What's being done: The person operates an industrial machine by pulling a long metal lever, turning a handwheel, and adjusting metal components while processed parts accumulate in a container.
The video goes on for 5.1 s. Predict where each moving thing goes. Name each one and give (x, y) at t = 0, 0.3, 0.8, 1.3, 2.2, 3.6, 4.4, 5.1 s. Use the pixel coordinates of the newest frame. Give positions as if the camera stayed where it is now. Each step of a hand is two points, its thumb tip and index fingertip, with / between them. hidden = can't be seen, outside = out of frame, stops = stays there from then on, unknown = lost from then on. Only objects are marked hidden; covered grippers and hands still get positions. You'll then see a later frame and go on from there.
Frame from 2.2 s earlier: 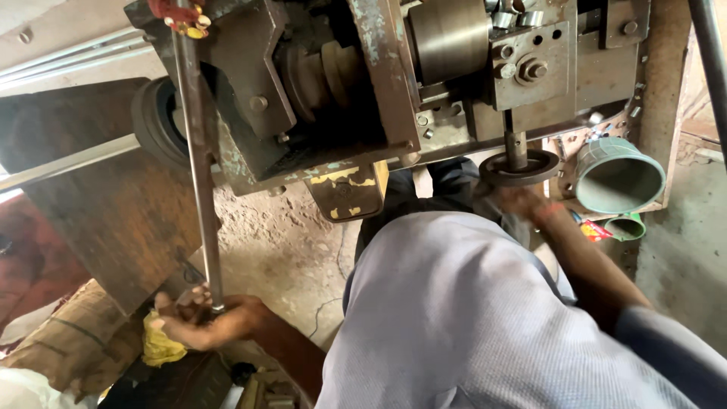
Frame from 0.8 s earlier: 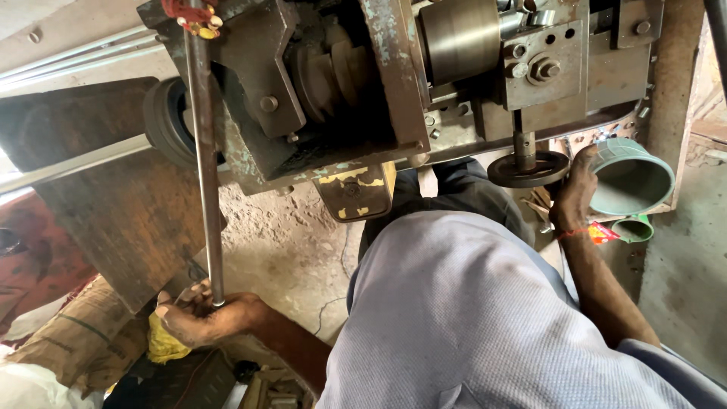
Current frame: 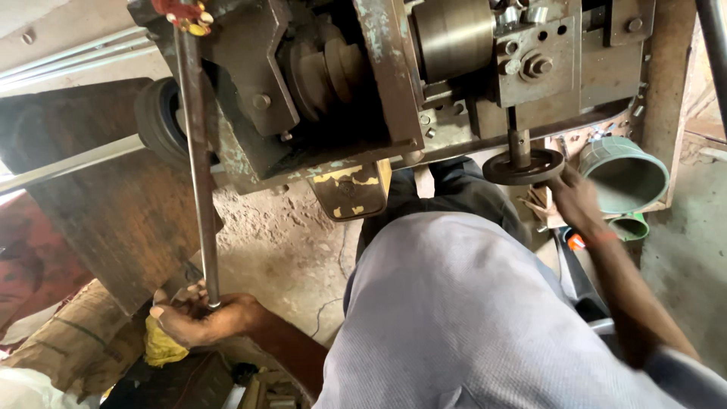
left hand: (177, 307)/(156, 300) (193, 302)/(176, 307) (160, 322)/(167, 291) (166, 314)/(165, 291) (188, 295)/(160, 307) (172, 311)/(172, 290) (175, 315)/(174, 292) (203, 298)/(172, 314)
right hand: (530, 179)/(526, 178) (512, 185)/(502, 179) (530, 179)/(527, 166) (592, 155)/(555, 164) (499, 187)/(498, 183) (561, 172)/(540, 174) (569, 165)/(558, 175) (512, 185)/(513, 179)

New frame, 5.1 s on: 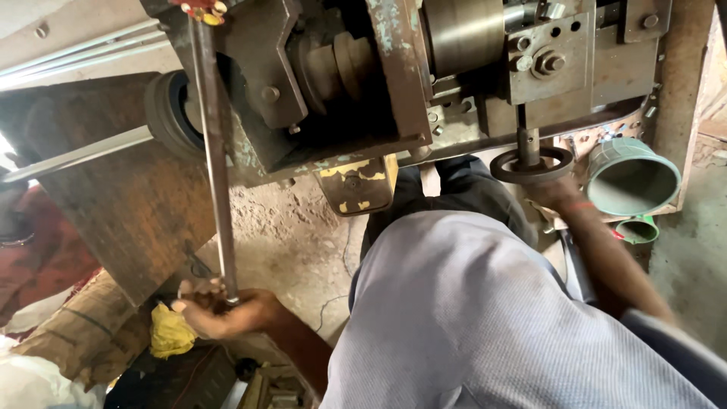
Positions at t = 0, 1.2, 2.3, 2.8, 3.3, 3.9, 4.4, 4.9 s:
left hand: (206, 290)/(174, 305) (159, 307)/(173, 277) (163, 311)/(174, 285) (202, 279)/(169, 303) (162, 311)/(175, 280) (161, 308)/(177, 278) (185, 291)/(169, 286) (201, 284)/(172, 303)
right hand: (517, 183)/(517, 178) (601, 149)/(562, 167) (529, 192)/(523, 193) (508, 188)/(507, 192) (539, 172)/(525, 180) (604, 145)/(567, 167) (509, 174)/(512, 190) (526, 189)/(508, 180)

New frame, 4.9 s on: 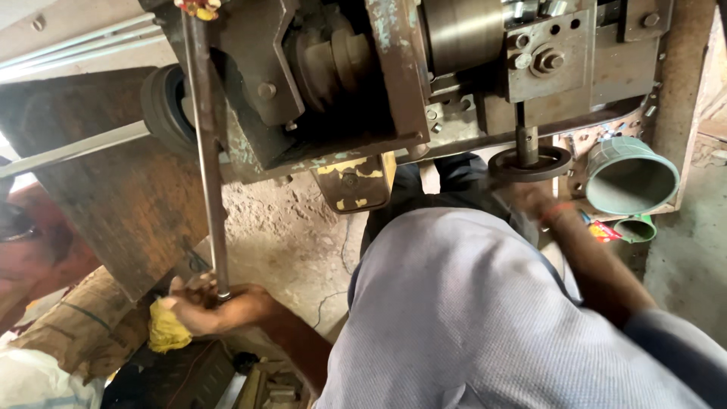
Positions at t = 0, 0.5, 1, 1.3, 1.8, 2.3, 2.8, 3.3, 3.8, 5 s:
left hand: (198, 285)/(169, 304) (187, 287)/(159, 302) (161, 312)/(175, 278) (168, 314)/(176, 280) (184, 310)/(167, 289) (164, 312)/(176, 283) (177, 303)/(168, 290) (165, 310)/(167, 288) (167, 315)/(178, 282) (205, 289)/(175, 315)
right hand: (524, 188)/(507, 180) (538, 175)/(516, 183) (596, 157)/(555, 166) (605, 149)/(572, 175) (562, 167)/(544, 185) (526, 199)/(517, 201) (507, 191)/(494, 188) (526, 180)/(517, 183) (604, 151)/(560, 170) (514, 184)/(509, 175)

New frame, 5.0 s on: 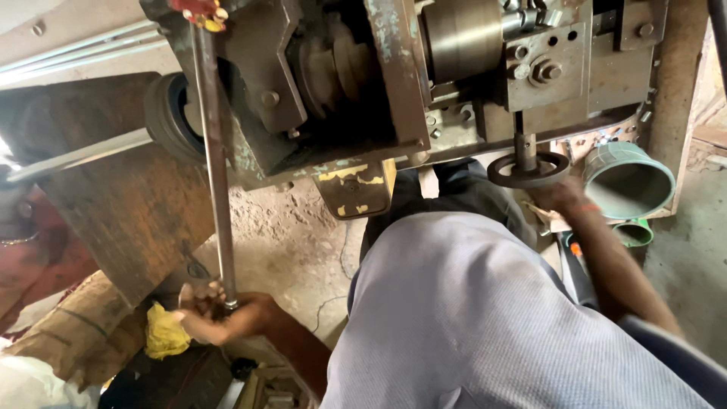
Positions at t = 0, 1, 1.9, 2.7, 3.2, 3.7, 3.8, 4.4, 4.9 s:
left hand: (207, 288)/(178, 314) (180, 299)/(177, 282) (188, 296)/(177, 295) (174, 304)/(173, 284) (171, 306)/(175, 282) (195, 297)/(168, 295) (183, 308)/(175, 287) (184, 295)/(174, 293) (204, 285)/(176, 309)
right hand: (515, 185)/(510, 176) (598, 156)/(559, 166) (500, 175)/(510, 166) (525, 189)/(511, 178) (520, 183)/(514, 181) (604, 151)/(569, 179) (601, 152)/(566, 178) (501, 183)/(505, 182) (528, 183)/(523, 179)

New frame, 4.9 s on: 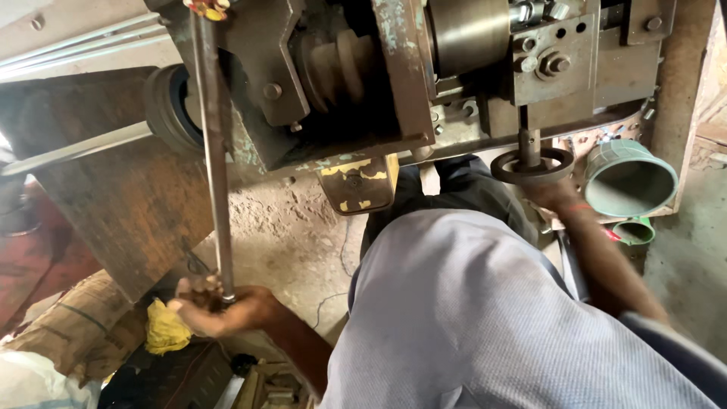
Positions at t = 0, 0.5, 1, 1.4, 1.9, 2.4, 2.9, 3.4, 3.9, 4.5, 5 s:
left hand: (205, 282)/(176, 305) (163, 309)/(178, 278) (171, 307)/(178, 276) (192, 295)/(169, 291) (167, 309)/(183, 278) (179, 305)/(178, 286) (181, 296)/(167, 291) (179, 312)/(185, 280) (171, 311)/(183, 277) (193, 295)/(165, 299) (204, 291)/(181, 305)
right hand: (529, 182)/(524, 178) (542, 174)/(535, 161) (604, 153)/(565, 163) (610, 147)/(577, 168) (518, 175)/(519, 177) (520, 191)/(519, 192) (531, 185)/(520, 183) (577, 164)/(550, 174) (608, 148)/(570, 172) (511, 176)/(512, 175) (535, 184)/(522, 177)

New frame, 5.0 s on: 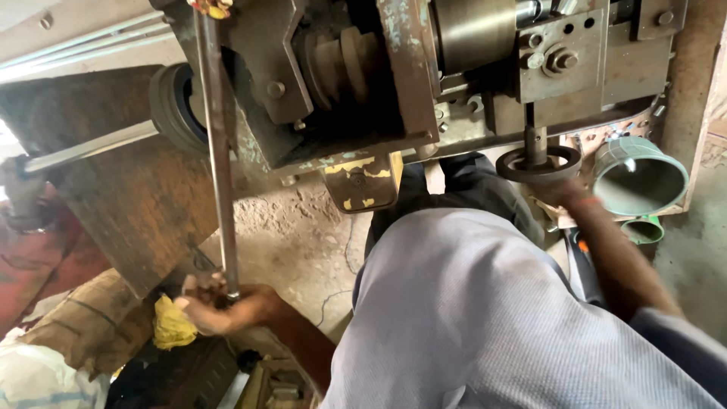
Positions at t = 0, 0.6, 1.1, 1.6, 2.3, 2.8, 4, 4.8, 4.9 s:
left hand: (206, 289)/(183, 303) (185, 291)/(170, 289) (184, 301)/(179, 283) (190, 289)/(175, 289) (184, 304)/(176, 280) (193, 286)/(163, 301) (175, 312)/(186, 276) (187, 301)/(171, 291) (183, 301)/(175, 289)
right hand: (537, 184)/(524, 177) (534, 177)/(532, 161) (610, 146)/(568, 159) (611, 142)/(568, 162) (537, 191)/(525, 193) (511, 187)/(509, 182) (612, 145)/(574, 170) (541, 191)/(535, 194) (520, 198)/(520, 203)

